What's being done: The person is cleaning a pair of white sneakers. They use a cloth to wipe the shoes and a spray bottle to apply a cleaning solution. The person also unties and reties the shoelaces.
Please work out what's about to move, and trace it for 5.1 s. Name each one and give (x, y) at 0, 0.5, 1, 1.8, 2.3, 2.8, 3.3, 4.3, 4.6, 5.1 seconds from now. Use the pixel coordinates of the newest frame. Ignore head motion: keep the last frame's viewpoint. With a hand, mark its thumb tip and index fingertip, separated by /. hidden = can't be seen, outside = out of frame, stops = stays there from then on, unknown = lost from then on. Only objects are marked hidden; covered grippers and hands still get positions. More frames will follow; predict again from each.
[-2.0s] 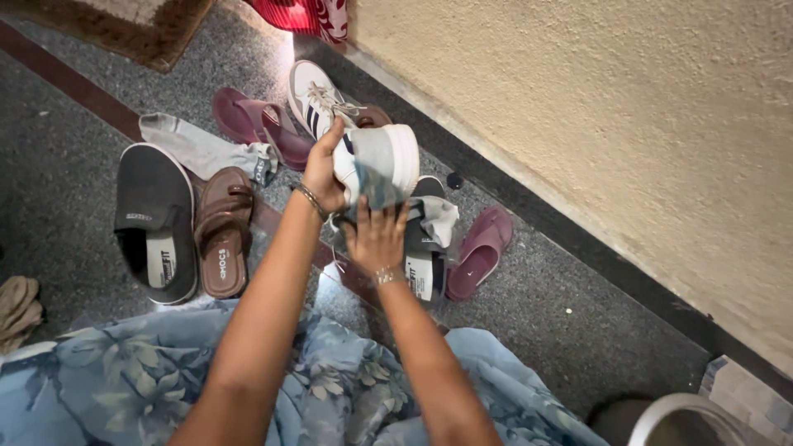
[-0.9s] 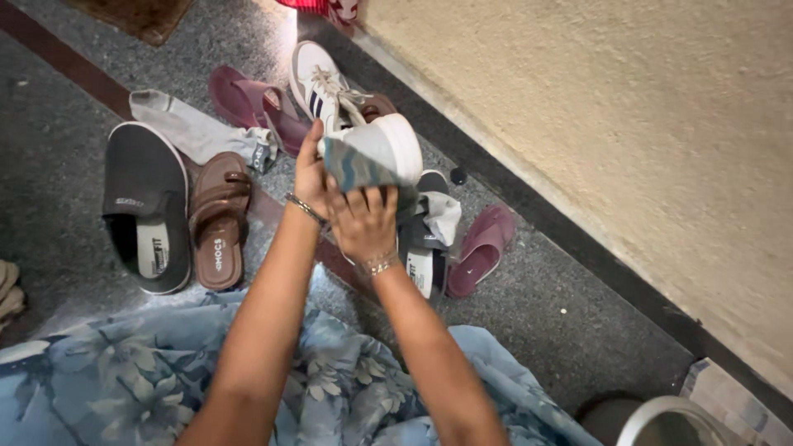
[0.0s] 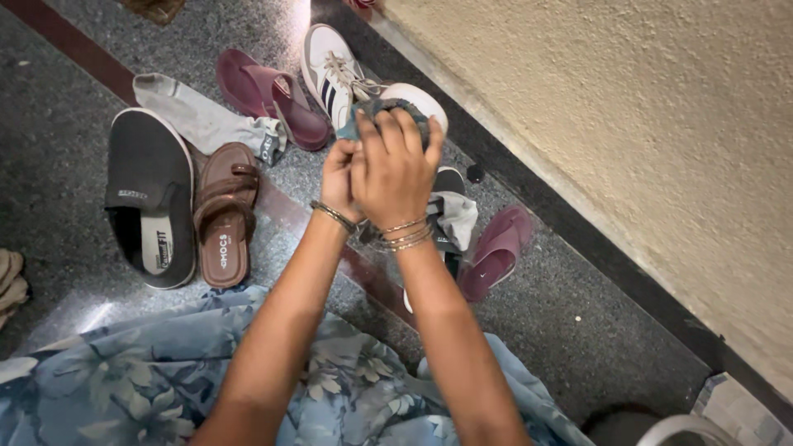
white sneaker with navy stripes: (413, 118) (393, 147) (377, 191) (393, 179) (390, 181) (364, 200) (373, 198) (357, 178) (341, 187) (363, 191)
blue-grey cleaning cloth: (387, 121) (398, 209) (434, 159) (423, 179) (395, 231) (404, 240) (410, 226) (395, 214) (371, 187) (396, 213)
left hand: (351, 149)/(374, 144) (352, 155)/(380, 140) (348, 147)/(383, 149) (390, 120)/(414, 134) (372, 124)/(390, 135) (395, 152)/(396, 165) (399, 136)/(377, 159) (388, 132)/(364, 140) (389, 134)/(368, 143) (409, 148)/(389, 143)
right hand: (359, 156)/(366, 116) (409, 201)/(427, 174) (458, 175)/(473, 132) (399, 216)/(414, 185) (396, 257)/(395, 245) (418, 211)/(427, 191) (432, 202)/(434, 182) (390, 219)/(395, 199) (383, 215)/(388, 196) (395, 224)/(403, 205)

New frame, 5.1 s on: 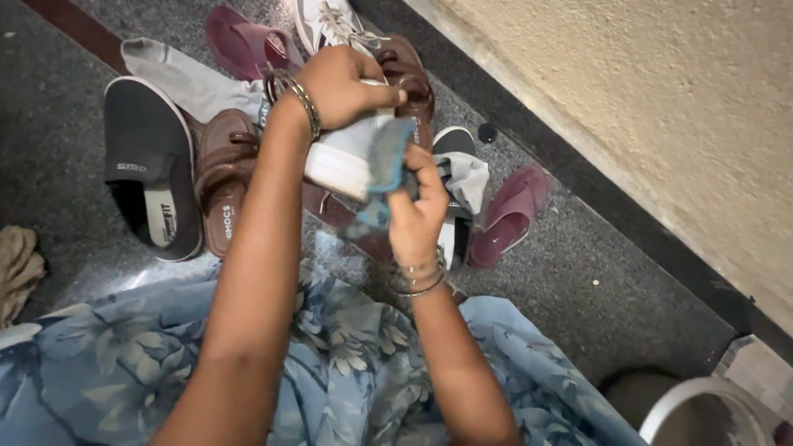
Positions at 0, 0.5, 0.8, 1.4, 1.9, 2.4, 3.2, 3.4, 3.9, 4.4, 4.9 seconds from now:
white sneaker with navy stripes: (349, 151) (343, 134) (322, 145) (353, 141) (367, 141) (361, 145) (385, 105) (385, 101) (393, 104) (381, 107) (419, 92)
blue-grey cleaning cloth: (384, 173) (332, 166) (341, 175) (384, 195) (399, 202) (392, 124) (452, 65) (439, 65) (406, 170) (406, 47) (414, 154)
left hand: (397, 102)/(376, 98) (387, 101)/(371, 104) (379, 103)/(358, 104) (397, 102)/(376, 100) (401, 72)/(375, 85) (379, 45)/(358, 70) (394, 99)/(373, 104) (387, 83)/(361, 115) (388, 82)/(365, 116) (366, 61)/(359, 107) (414, 58)/(403, 91)
right hand: (383, 186)/(391, 165) (350, 189)/(344, 170) (359, 188)/(356, 172) (386, 199)/(395, 182) (406, 189)/(411, 173) (395, 174)/(387, 155) (433, 106)/(458, 60) (423, 113)/(430, 73) (390, 195)/(391, 187) (419, 78)/(418, 44) (404, 173)/(402, 159)

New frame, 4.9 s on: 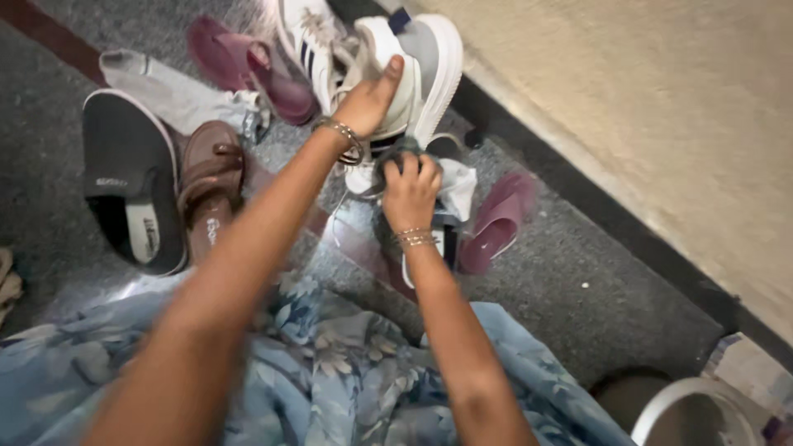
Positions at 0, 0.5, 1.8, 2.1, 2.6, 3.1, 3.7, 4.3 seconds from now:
white sneaker with navy stripes: (403, 97) (374, 107) (311, 192) (316, 208) (314, 195) (295, 202) (316, 207) (308, 198)
blue-grey cleaning cloth: (401, 159) (375, 191) (321, 295) (304, 177) (310, 243) (301, 168) (356, 203) (353, 255)
left hand: (395, 65)/(388, 96) (364, 167)/(348, 149) (289, 160)/(312, 171) (296, 158)/(309, 169) (303, 165)/(308, 185) (265, 145)/(323, 177) (308, 189)/(312, 188) (302, 187)/(307, 187)
right hand: (393, 178)/(390, 164) (375, 213)/(370, 194) (339, 290)/(335, 289) (301, 201)/(304, 159) (323, 269)/(306, 261) (302, 190)/(291, 175) (361, 199)/(343, 191) (349, 303)/(335, 287)

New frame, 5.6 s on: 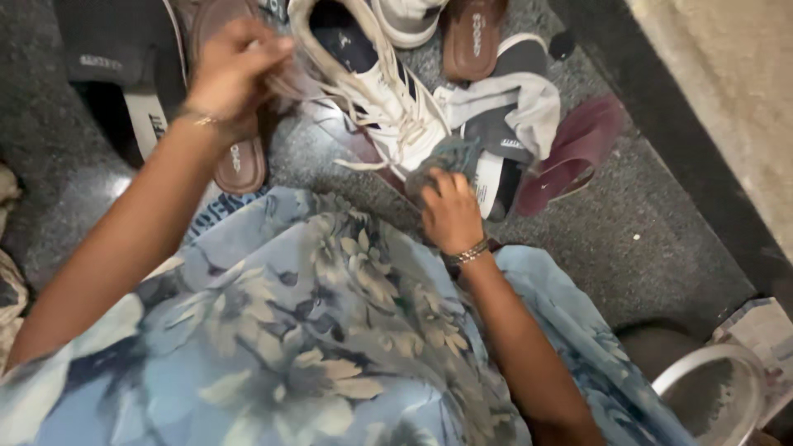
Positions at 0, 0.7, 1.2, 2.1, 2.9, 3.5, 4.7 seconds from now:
white sneaker with navy stripes: (378, 87) (367, 63) (355, 80) (362, 82) (361, 92) (356, 97) (328, 89)
blue-grey cleaning cloth: (446, 164) (395, 96) (375, 141) (472, 134) (475, 125) (454, 172) (386, 80)
left hand: (293, 49)/(281, 49) (370, 85)/(357, 70) (341, 112)/(350, 103) (357, 130)/(346, 83) (358, 127)/(338, 84) (348, 145)/(329, 101) (340, 154)/(335, 121)
right hand: (429, 209)/(426, 193) (390, 131)/(385, 95) (384, 113)/(373, 99) (457, 145)/(470, 115) (466, 147)/(468, 117) (455, 200)/(455, 177) (399, 129)/(381, 89)

